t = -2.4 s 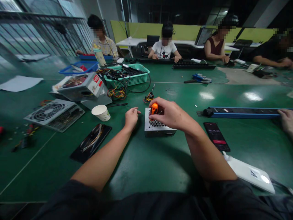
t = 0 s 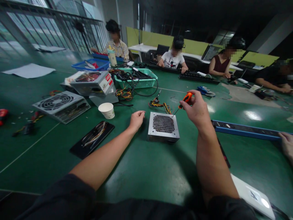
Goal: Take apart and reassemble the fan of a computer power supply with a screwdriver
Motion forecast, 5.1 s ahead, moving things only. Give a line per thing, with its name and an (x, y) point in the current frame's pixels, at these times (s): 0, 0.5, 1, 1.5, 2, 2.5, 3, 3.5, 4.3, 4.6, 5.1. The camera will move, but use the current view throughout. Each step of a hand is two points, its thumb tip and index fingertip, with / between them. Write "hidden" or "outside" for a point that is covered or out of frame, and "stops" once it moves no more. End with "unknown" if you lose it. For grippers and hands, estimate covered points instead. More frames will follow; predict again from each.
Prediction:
orange and black screwdriver: (184, 102) (178, 105) (178, 107) (186, 101) (165, 103) (155, 102) (156, 103) (168, 109) (157, 119) (158, 119) (159, 118)
right hand: (181, 103)/(187, 93) (176, 107)/(178, 98) (176, 108)/(177, 101) (182, 102)/(188, 93) (163, 106)/(165, 97) (154, 104)/(154, 93) (155, 105)/(154, 94) (165, 112)/(168, 99) (155, 124)/(153, 112) (156, 125)/(154, 115) (157, 124)/(156, 113)

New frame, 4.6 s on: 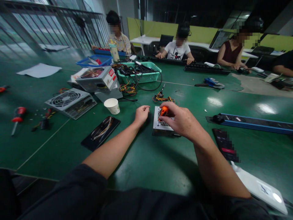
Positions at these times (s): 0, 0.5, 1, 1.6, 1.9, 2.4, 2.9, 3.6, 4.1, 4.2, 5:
orange and black screwdriver: (163, 113) (165, 112) (163, 112) (161, 113) (161, 114) (161, 113) (162, 112) (195, 106) (187, 123) (187, 123) (193, 97)
left hand: (148, 108)/(151, 107) (148, 108)/(150, 108) (149, 107)/(151, 108) (149, 107)/(151, 109) (149, 108)/(151, 109) (149, 107)/(151, 108) (149, 108)/(151, 108) (150, 108)/(152, 108) (153, 110)/(155, 109) (153, 109)/(156, 109) (164, 108)/(167, 107)
right hand: (161, 119)/(159, 108) (162, 117)/(161, 106) (162, 117)/(160, 104) (160, 118)/(156, 107) (160, 119)/(156, 107) (160, 118)/(156, 106) (161, 117)/(158, 104) (191, 104)/(194, 103) (185, 122)/(185, 123) (184, 121)/(184, 122) (188, 99)/(191, 96)

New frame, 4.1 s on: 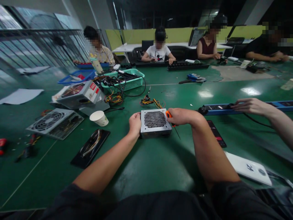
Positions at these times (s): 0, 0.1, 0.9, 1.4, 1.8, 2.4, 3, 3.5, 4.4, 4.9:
orange and black screwdriver: (172, 121) (171, 120) (164, 97) (157, 95) (158, 96) (156, 99) (155, 102) (156, 102) (151, 100) (149, 102)
left hand: (140, 114)/(143, 113) (140, 114)/(143, 113) (146, 112)/(149, 109) (148, 116)/(145, 118) (147, 117)/(148, 115) (137, 125)/(139, 125) (138, 125)/(140, 125) (135, 123)/(139, 123) (144, 120)/(145, 119) (144, 120)/(146, 119)
right hand: (169, 120)/(170, 121) (168, 120)/(169, 120) (160, 100)/(163, 97) (155, 98)/(157, 88) (157, 99)/(158, 89) (155, 102)/(155, 93) (153, 106)/(152, 97) (153, 106)/(153, 97) (150, 103)/(151, 91) (151, 106)/(148, 93)

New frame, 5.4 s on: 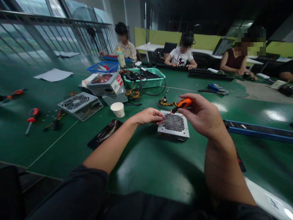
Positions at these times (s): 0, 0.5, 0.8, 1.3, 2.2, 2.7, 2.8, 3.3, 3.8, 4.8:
orange and black screwdriver: (179, 106) (175, 109) (170, 112) (168, 114) (168, 116) (168, 115) (169, 115) (168, 114) (168, 114) (178, 109)
left hand: (164, 120)/(165, 120) (164, 126)/(166, 126) (163, 130)/(165, 130) (162, 129)/(164, 130) (162, 129)/(164, 130) (162, 130)/(163, 130) (162, 129)/(163, 130) (162, 129)/(163, 130) (162, 129)/(163, 129) (146, 121)/(151, 120)
right hand: (180, 111)/(180, 97) (173, 112)/(173, 98) (169, 115)/(167, 103) (165, 116)/(162, 104) (166, 118)/(159, 104) (165, 117)/(161, 103) (164, 116)/(162, 105) (164, 117)/(162, 103) (167, 116)/(162, 102) (177, 110)/(175, 97)

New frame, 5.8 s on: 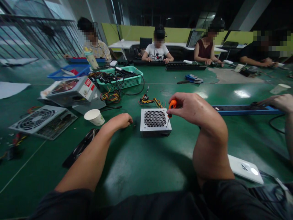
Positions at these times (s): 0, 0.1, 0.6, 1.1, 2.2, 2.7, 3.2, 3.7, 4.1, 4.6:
orange and black screwdriver: (171, 109) (171, 109) (168, 115) (169, 117) (172, 116) (179, 97) (173, 101) (170, 103) (167, 106) (172, 108)
left hand: (128, 124)/(133, 124) (128, 124)/(132, 124) (132, 115)/(132, 116) (157, 123)/(159, 123) (157, 124)/(160, 124) (158, 123)/(160, 120) (158, 122)/(157, 120) (158, 122)/(158, 120) (159, 123)/(160, 123) (166, 126)/(167, 127)
right hand: (169, 110)/(171, 107) (168, 111)/(170, 108) (168, 118)/(165, 116) (168, 121)/(165, 120) (172, 120)/(169, 118) (174, 100)/(177, 92) (169, 104)/(169, 95) (168, 107)/(166, 98) (168, 109)/(159, 96) (170, 107)/(162, 97)

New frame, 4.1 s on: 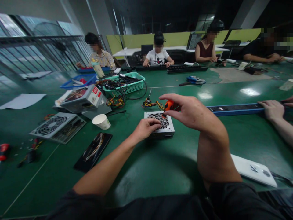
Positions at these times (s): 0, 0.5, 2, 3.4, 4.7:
orange and black screwdriver: (167, 109) (172, 110) (172, 113) (171, 116) (172, 116)
left hand: (162, 125)/(162, 125) (168, 127)/(170, 128) stops
right hand: (168, 112)/(159, 100) (170, 109)/(162, 100) (169, 113)/(168, 108) (169, 116)/(166, 112) (170, 117)/(166, 105)

